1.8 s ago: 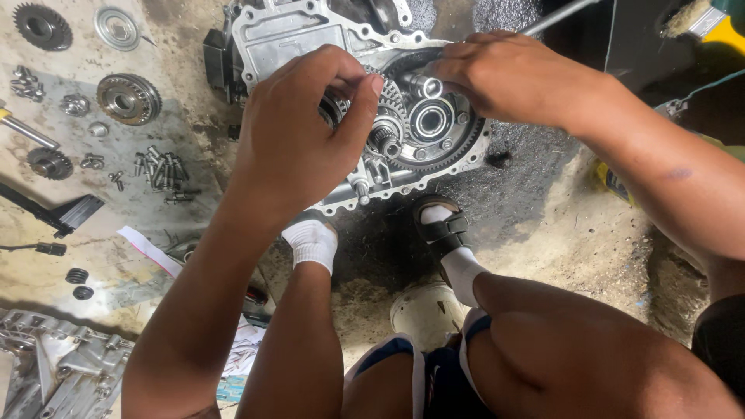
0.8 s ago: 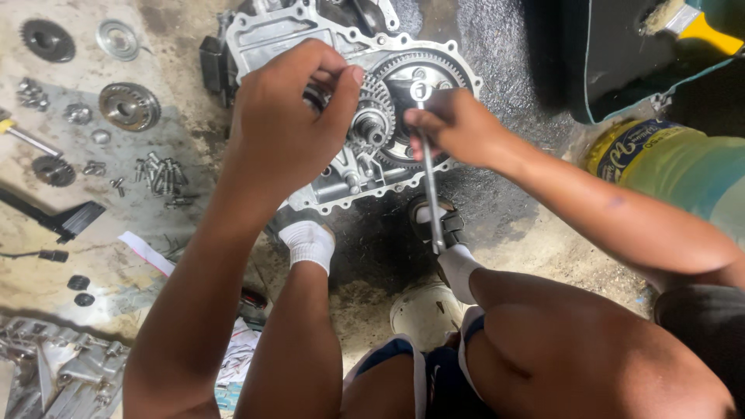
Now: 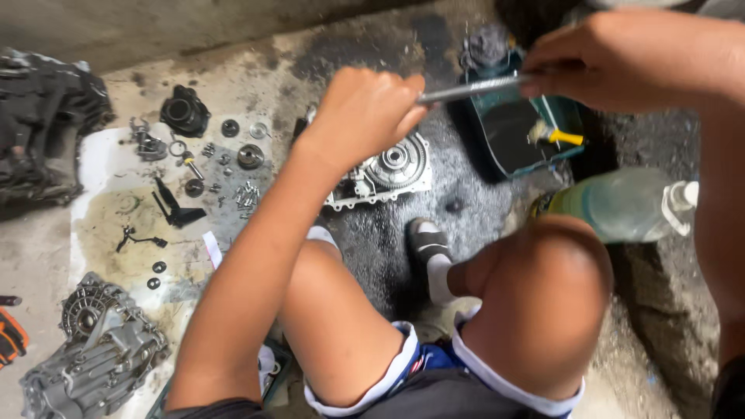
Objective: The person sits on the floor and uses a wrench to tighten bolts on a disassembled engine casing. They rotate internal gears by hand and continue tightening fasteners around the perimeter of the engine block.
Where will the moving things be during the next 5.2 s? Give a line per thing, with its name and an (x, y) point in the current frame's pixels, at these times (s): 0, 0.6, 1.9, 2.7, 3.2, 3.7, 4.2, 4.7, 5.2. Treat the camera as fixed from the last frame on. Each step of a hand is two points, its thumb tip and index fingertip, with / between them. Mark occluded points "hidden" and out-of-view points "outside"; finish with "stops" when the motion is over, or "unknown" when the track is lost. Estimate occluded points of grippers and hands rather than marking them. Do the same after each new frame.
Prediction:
long chrome socket wrench: (483, 87) (422, 123) (388, 183) (396, 137) (390, 121) (376, 120) (384, 124) (386, 197) (404, 145)
left hand: (419, 112)/(401, 101) (382, 136)/(377, 135) (364, 159)/(364, 158) (361, 160)/(358, 159) (373, 156)/(362, 155) (370, 159)/(357, 155) (368, 158)/(358, 154) (361, 159)/(367, 154) (372, 158)/(365, 156)
right hand: (532, 98)/(532, 82) (454, 121)/(447, 118) (415, 212)/(410, 212) (425, 126)/(416, 124) (400, 109)/(398, 111) (384, 107)/(383, 108) (398, 118)/(397, 118) (402, 225)/(399, 227) (426, 149)/(424, 151)

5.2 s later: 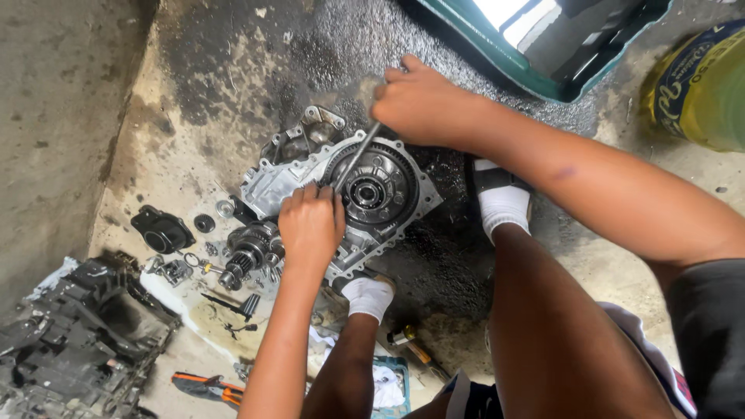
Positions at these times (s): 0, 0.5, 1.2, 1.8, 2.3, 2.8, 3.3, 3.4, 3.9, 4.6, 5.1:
long chrome socket wrench: (364, 142) (307, 132) (296, 134) (387, 190) (385, 183) (406, 212) (401, 156) (400, 152) (392, 145) (382, 130) (412, 155)
deep chrome socket: (338, 181) (339, 180) (340, 182) (341, 184) (327, 189) (348, 182) (341, 164) (340, 165) (344, 181) (341, 185) (350, 170)
left hand: (336, 198)/(327, 199) (330, 181)/(317, 193) (326, 180)/(314, 197) (343, 205)/(325, 186) (305, 208)/(287, 203) (301, 189)/(297, 202) (277, 228)/(266, 221) (267, 231)/(254, 229) (312, 240)/(270, 220) (321, 246)/(281, 211) (325, 237)/(285, 209)
right hand: (399, 123)/(398, 125) (302, 109)/(302, 103) (296, 125)/(298, 119) (412, 193)/(413, 195) (392, 197)/(389, 192) (403, 213)/(414, 219) (394, 167)/(406, 160) (394, 165)/(408, 158) (383, 163)/(405, 145) (372, 156)/(403, 132) (399, 165)/(435, 141)

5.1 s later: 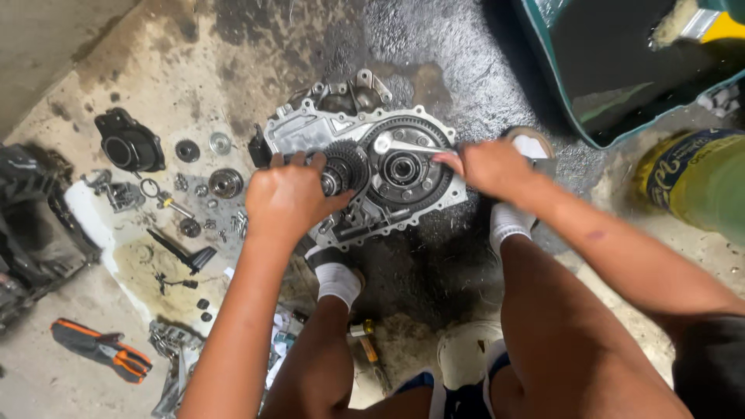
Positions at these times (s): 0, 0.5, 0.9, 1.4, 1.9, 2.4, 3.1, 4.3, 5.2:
long chrome socket wrench: (448, 152) (485, 127) (589, 158) (493, 146) (442, 126) (427, 95) (446, 129) (450, 132) (472, 102)
deep chrome socket: (383, 145) (419, 99) (512, 128) (416, 128) (378, 142) (377, 152) (376, 151) (381, 146) (411, 132)
left hand: (350, 199)/(315, 159) (356, 182)/(323, 159) (360, 156)/(327, 126) (357, 178)/(318, 154) (355, 192)/(313, 164) (352, 198)/(307, 162) (347, 194)/(303, 166) (355, 183)/(312, 157) (358, 183)/(313, 156)
right hand: (437, 156)/(470, 147) (487, 144)/(521, 156) (593, 187)/(633, 199) (495, 156)/(511, 148) (449, 133)/(454, 124) (424, 105)/(431, 93) (440, 136)/(466, 122) (440, 140)/(480, 134) (468, 111)/(496, 88)

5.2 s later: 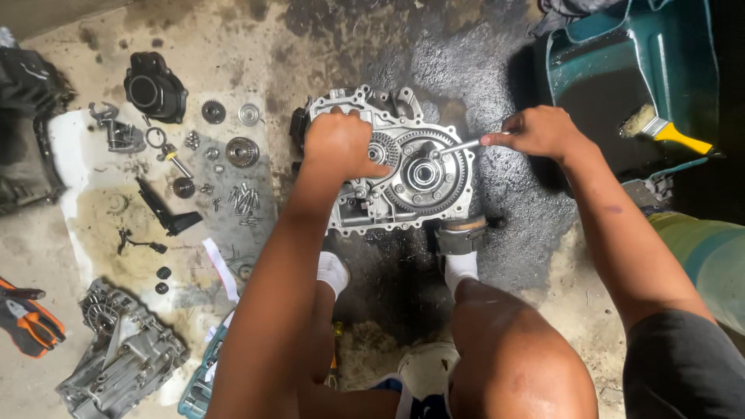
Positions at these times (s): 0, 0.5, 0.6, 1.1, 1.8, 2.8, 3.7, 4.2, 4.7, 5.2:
long chrome socket wrench: (489, 140) (479, 112) (475, 108) (479, 108) (488, 116) (494, 121) (510, 119) (523, 160) (473, 220) (523, 183)
deep chrome socket: (431, 152) (429, 149) (429, 147) (431, 151) (429, 154) (434, 151) (454, 164) (457, 165) (439, 168) (453, 169)
right hand: (487, 144)/(508, 135) (471, 123)/(489, 107) (466, 120)/(486, 105) (466, 122)/(489, 107) (477, 130)/(508, 110) (488, 99)/(502, 113) (502, 103)/(514, 107) (518, 143)/(534, 162) (480, 213)/(476, 247) (518, 170)/(544, 204)

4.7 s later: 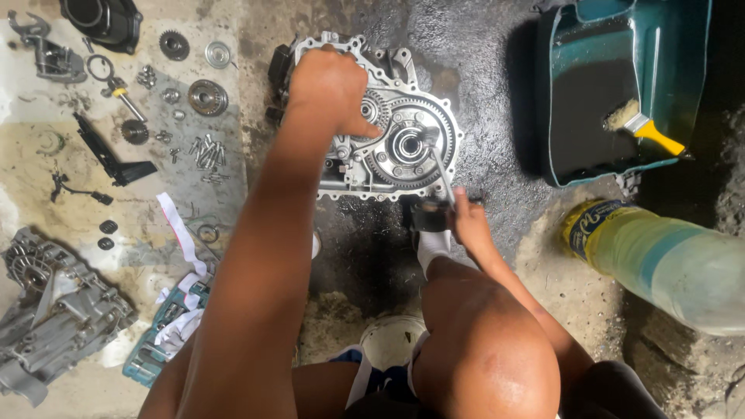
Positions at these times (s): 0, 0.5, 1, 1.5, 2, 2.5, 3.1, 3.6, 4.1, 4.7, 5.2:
long chrome socket wrench: (452, 196) (506, 163) (513, 110) (467, 190) (503, 173) (517, 116) (485, 73) (512, 114) (442, 204) (518, 131) (495, 74)
deep chrome socket: (424, 139) (438, 141) (442, 133) (441, 135) (430, 145) (445, 150) (439, 134) (443, 135) (413, 149) (442, 143) (439, 136)
right hand: (460, 190)/(452, 223) (503, 149)/(522, 186) (506, 102)/(522, 108) (474, 174)/(468, 210) (505, 161)/(515, 187) (512, 108)/(530, 115) (469, 73)/(495, 61) (494, 99)/(526, 118) (451, 195)/(447, 221) (517, 120)/(529, 132) (478, 71)/(506, 63)

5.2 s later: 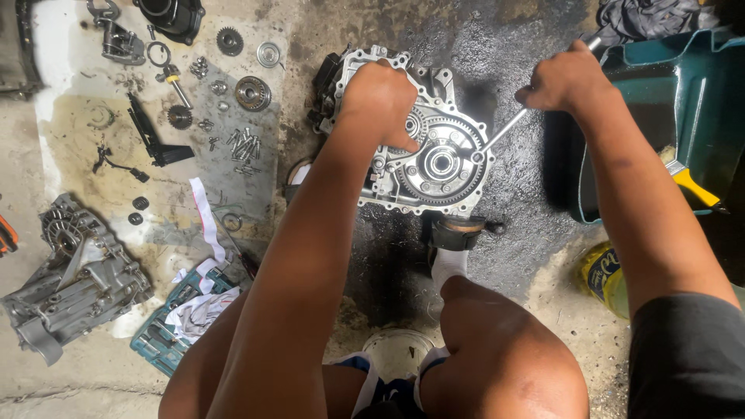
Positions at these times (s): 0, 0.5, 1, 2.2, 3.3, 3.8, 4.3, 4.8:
long chrome socket wrench: (533, 105) (534, 110) (522, 198) (525, 206) (529, 127) (540, 199) (513, 84) (480, 63)
deep chrome socket: (469, 157) (472, 159) (468, 156) (463, 171) (465, 134) (473, 110) (482, 85) (482, 85)
right hand: (517, 100)/(545, 96) (518, 93)/(541, 100) (540, 186)/(537, 212) (521, 207)/(521, 207) (528, 135)/(562, 148) (540, 210)/(540, 207) (494, 110)/(511, 119) (463, 92)/(480, 98)

